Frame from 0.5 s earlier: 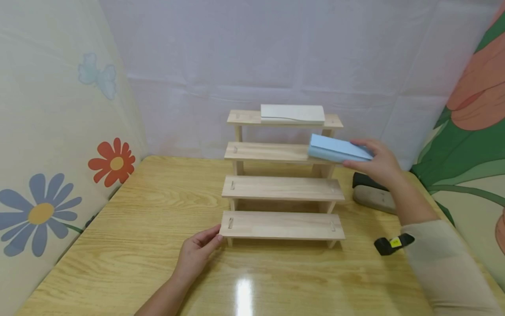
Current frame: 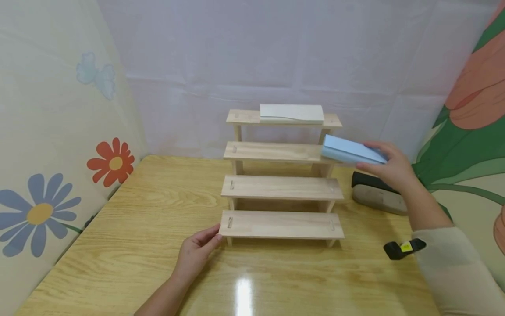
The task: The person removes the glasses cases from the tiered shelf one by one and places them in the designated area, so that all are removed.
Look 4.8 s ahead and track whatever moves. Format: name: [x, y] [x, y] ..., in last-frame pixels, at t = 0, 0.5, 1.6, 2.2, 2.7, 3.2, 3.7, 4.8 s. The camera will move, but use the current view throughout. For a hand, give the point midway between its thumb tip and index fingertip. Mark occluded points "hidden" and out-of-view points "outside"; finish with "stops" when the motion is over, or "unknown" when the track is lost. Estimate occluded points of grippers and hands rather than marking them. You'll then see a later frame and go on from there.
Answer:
light blue glasses case: [353, 153] [373, 157] [395, 183] [392, 196] [386, 207] [384, 215] stops
right hand: [342, 152] [361, 157] [383, 183] [379, 196] [373, 208] [369, 214] stops

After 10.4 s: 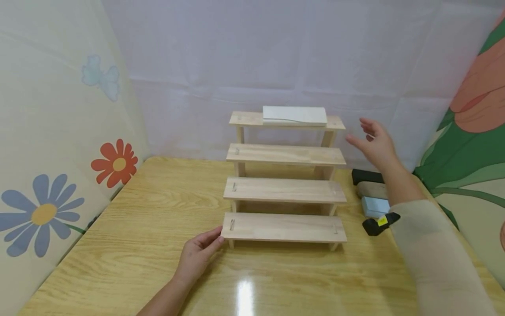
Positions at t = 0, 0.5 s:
right hand: [335, 127] [322, 115]

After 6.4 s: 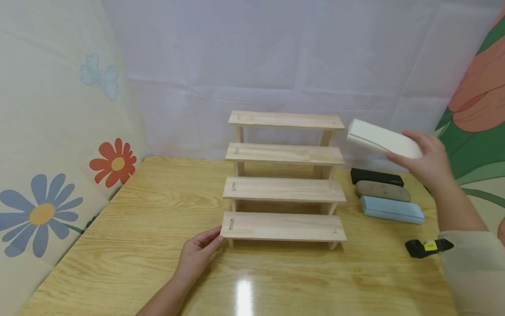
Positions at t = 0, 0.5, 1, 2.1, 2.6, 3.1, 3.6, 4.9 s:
white glasses case: [384, 141] [395, 154] [403, 172] [403, 209] [401, 220] [399, 229] stops
right hand: [377, 142] [387, 155] [395, 173] [394, 211] [392, 221] [390, 227] [388, 231] [394, 225]

